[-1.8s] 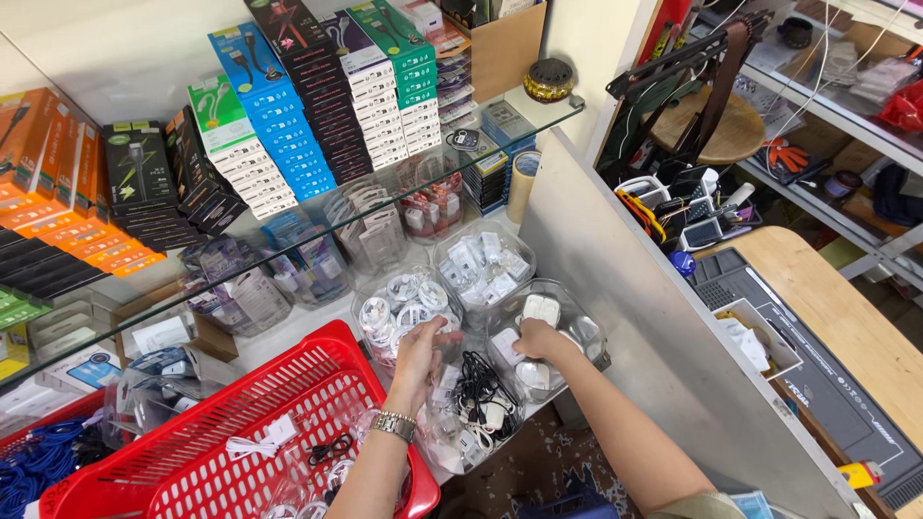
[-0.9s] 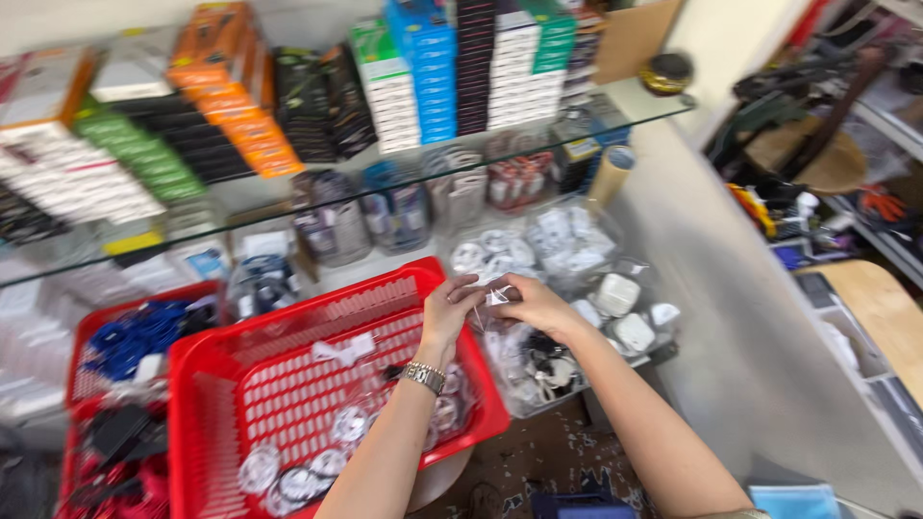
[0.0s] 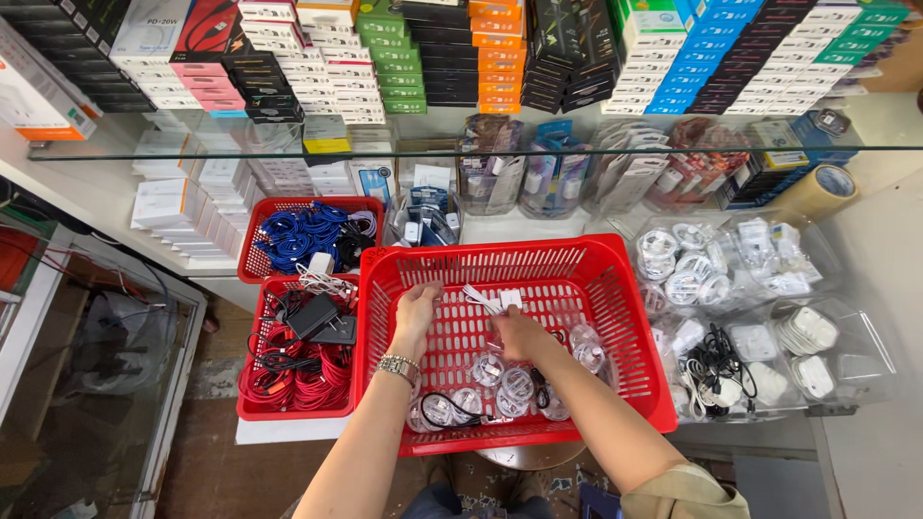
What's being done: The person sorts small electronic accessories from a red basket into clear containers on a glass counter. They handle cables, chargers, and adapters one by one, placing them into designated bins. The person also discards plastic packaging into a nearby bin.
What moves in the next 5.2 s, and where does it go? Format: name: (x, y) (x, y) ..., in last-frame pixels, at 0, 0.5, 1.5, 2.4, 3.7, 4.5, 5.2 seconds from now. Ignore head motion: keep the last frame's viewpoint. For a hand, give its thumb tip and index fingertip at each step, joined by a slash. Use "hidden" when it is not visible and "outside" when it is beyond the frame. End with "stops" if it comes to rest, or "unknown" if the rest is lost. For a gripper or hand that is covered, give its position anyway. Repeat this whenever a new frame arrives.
round white coiled cable: hidden hidden (492, 292) (681, 250) hidden hidden hidden
round white coiled cable: (487, 371) (487, 369) (511, 293) (705, 246) hidden hidden hidden
round white coiled cable: hidden hidden hidden (434, 400) (434, 400) (606, 264) (719, 246)
round white coiled cable: hidden hidden hidden hidden hidden (605, 283) (728, 253)
left hand: (432, 289)/(441, 284) (446, 308)/(454, 312) (480, 297)/(480, 284) (684, 290)/(690, 248) (422, 371)/(427, 359) (565, 258)/(565, 258) (684, 286)/(682, 266)
right hand: (502, 345)/(499, 318) (483, 375)/(480, 339) (518, 295)/(511, 277) (724, 248)/(743, 229) (497, 308)/(493, 299) (621, 283)/(609, 258) (734, 286)/(731, 262)

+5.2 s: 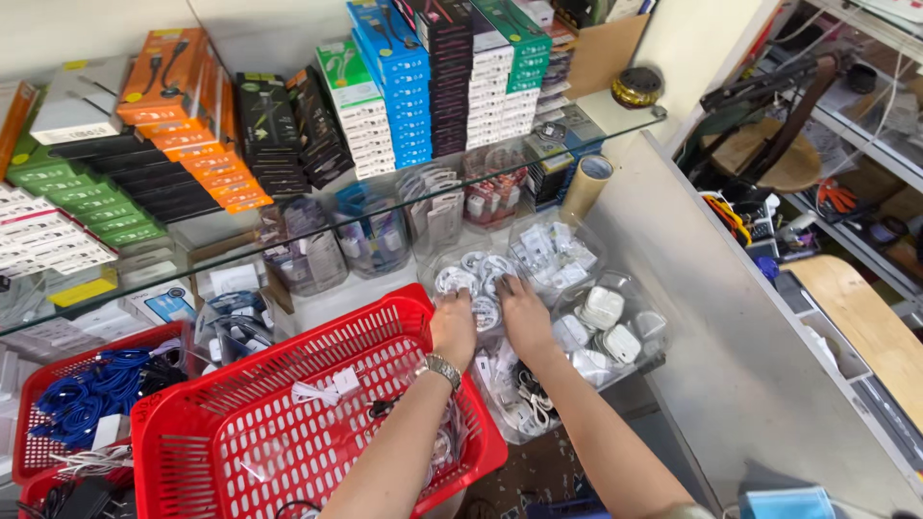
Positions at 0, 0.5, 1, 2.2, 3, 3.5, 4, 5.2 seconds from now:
round white coiled cable: (376, 462) (376, 462) (376, 462) (487, 299) (456, 277) hidden hidden hidden
round white coiled cable: hidden hidden hidden hidden hidden (437, 395) (434, 396) (376, 346)
left hand: (474, 314)/(467, 297) (375, 325)/(374, 318) (361, 435)/(359, 430) (470, 271)/(460, 246) (448, 302)/(442, 275) (374, 379)/(374, 368) (388, 373)/(384, 361) (369, 352)/(361, 324)
right hand: (509, 302)/(500, 281) (404, 342)/(405, 328) (414, 420)/(412, 399) (518, 285)/(518, 256) (468, 300)/(469, 285) (421, 378)/(424, 356) (425, 400)/(422, 363) (385, 336)/(397, 301)

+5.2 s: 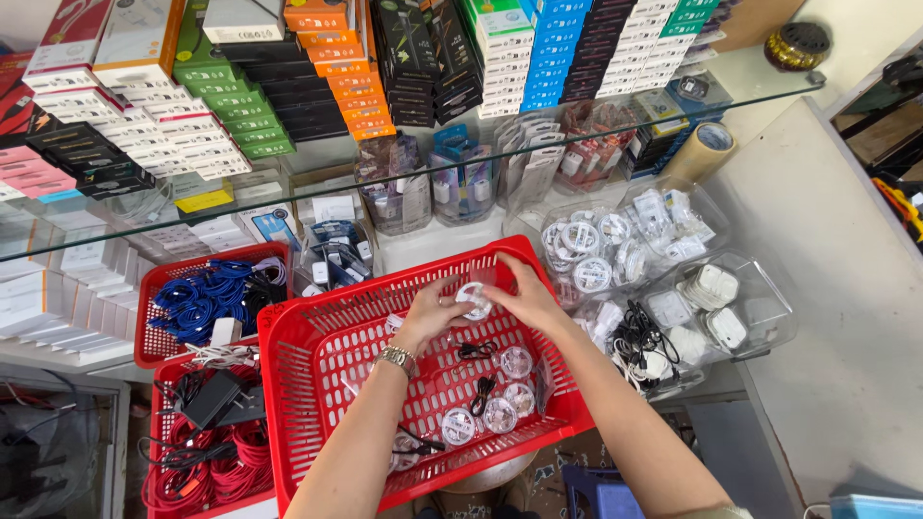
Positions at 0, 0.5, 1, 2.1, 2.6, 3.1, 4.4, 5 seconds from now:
bundled black cable: (476, 349) (476, 349) (476, 349) hidden (467, 344) (488, 334) (626, 321) hidden
bundled black cable: (482, 395) (482, 395) (482, 395) (482, 395) (482, 395) (473, 372) (622, 338) hidden
round white coiled cable: (473, 300) (522, 296) (570, 274) hidden hidden hidden hidden hidden
round white coiled cable: (515, 362) (515, 362) (524, 280) hidden hidden hidden hidden hidden
left hand: (470, 305)/(458, 277) (517, 360)/(507, 351) (509, 280)/(499, 270) (529, 254)/(527, 247) (448, 350)/(452, 346) (484, 378)/(464, 372) (624, 320)/(635, 306) (436, 359)/(439, 358)
right hand: (485, 292)/(498, 258) (530, 300)/(533, 298) (584, 273)/(584, 257) (571, 258)/(572, 250) (478, 357)/(475, 335) (494, 344)/(491, 343) (640, 322)/(641, 320) (467, 390)/(457, 372)

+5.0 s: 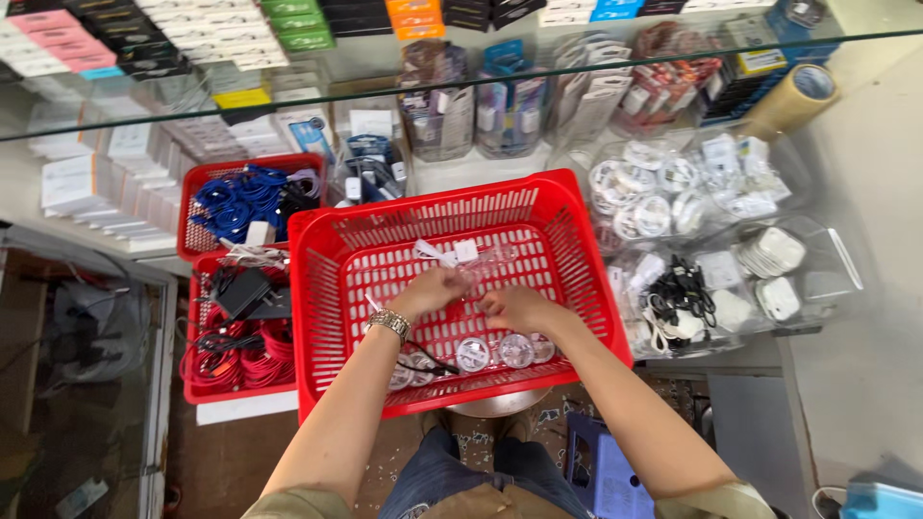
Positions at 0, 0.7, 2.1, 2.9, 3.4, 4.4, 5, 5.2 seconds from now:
round white coiled cable: (473, 353) (473, 353) (595, 213) (679, 164) hidden hidden hidden hidden
round white coiled cable: (515, 350) (515, 350) (515, 350) (515, 350) (515, 350) (509, 298) (702, 179) (700, 162)
round white coiled cable: hidden hidden hidden (452, 339) (461, 326) (477, 299) (668, 151) (663, 145)
left hand: (463, 290)/(465, 290) (424, 337)/(417, 327) (550, 211)/(555, 207) (642, 216)/(644, 170) (514, 243)/(511, 239) (487, 297)/(482, 286) (644, 166)/(636, 135) (662, 191)/(655, 148)
right hand: (490, 324)/(483, 306) (483, 342)/(475, 325) (610, 219)/(613, 209) (660, 188)/(666, 152) (544, 264)/(542, 247) (515, 296)/(510, 281) (696, 187)/(713, 158) (665, 213)/(682, 170)

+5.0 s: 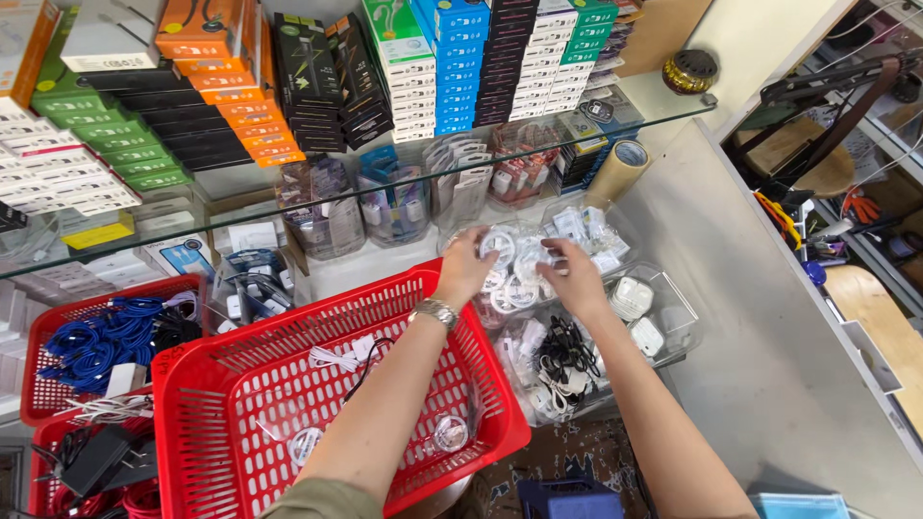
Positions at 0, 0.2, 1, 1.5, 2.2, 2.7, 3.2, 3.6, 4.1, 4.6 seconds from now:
white charger with cable: (343, 353) (343, 353) (343, 353) (310, 373) (476, 313) (599, 330) (648, 333) stops
left hand: (493, 256)/(481, 230) (515, 273)/(500, 237) (315, 371)/(313, 372) (322, 457)/(301, 426) (457, 319)/(459, 311) (513, 313)/(516, 311) (492, 311)/(497, 308) (473, 313)/(479, 309) stops
right hand: (537, 268)/(544, 242) (521, 292)/(526, 253) (381, 362)/(380, 350) (345, 392)/(341, 362) (482, 307)/(470, 296) (564, 346)/(577, 329) (516, 371)/(508, 353) (522, 372)/(495, 347) (523, 383)/(520, 375) (514, 403)/(511, 398)

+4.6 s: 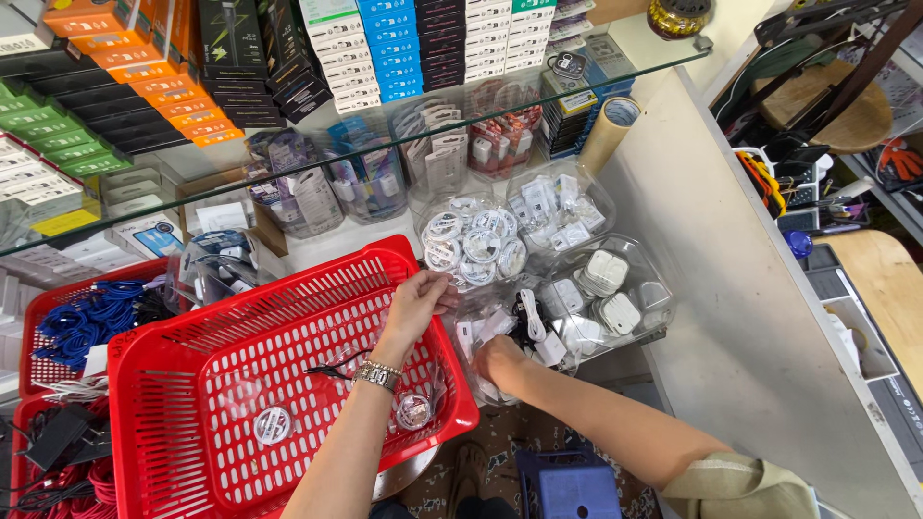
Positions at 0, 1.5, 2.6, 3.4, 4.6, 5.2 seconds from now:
left hand: (444, 280)/(452, 281) (484, 275)/(489, 272) (495, 332)/(507, 325) (504, 312)/(517, 307) (496, 285)/(504, 282) (490, 284)/(501, 281)
right hand: (494, 375)/(491, 371) (493, 321)/(491, 291) (529, 381)/(524, 377) (527, 389)/(527, 377) (502, 388)/(506, 375) (497, 389)/(495, 371)

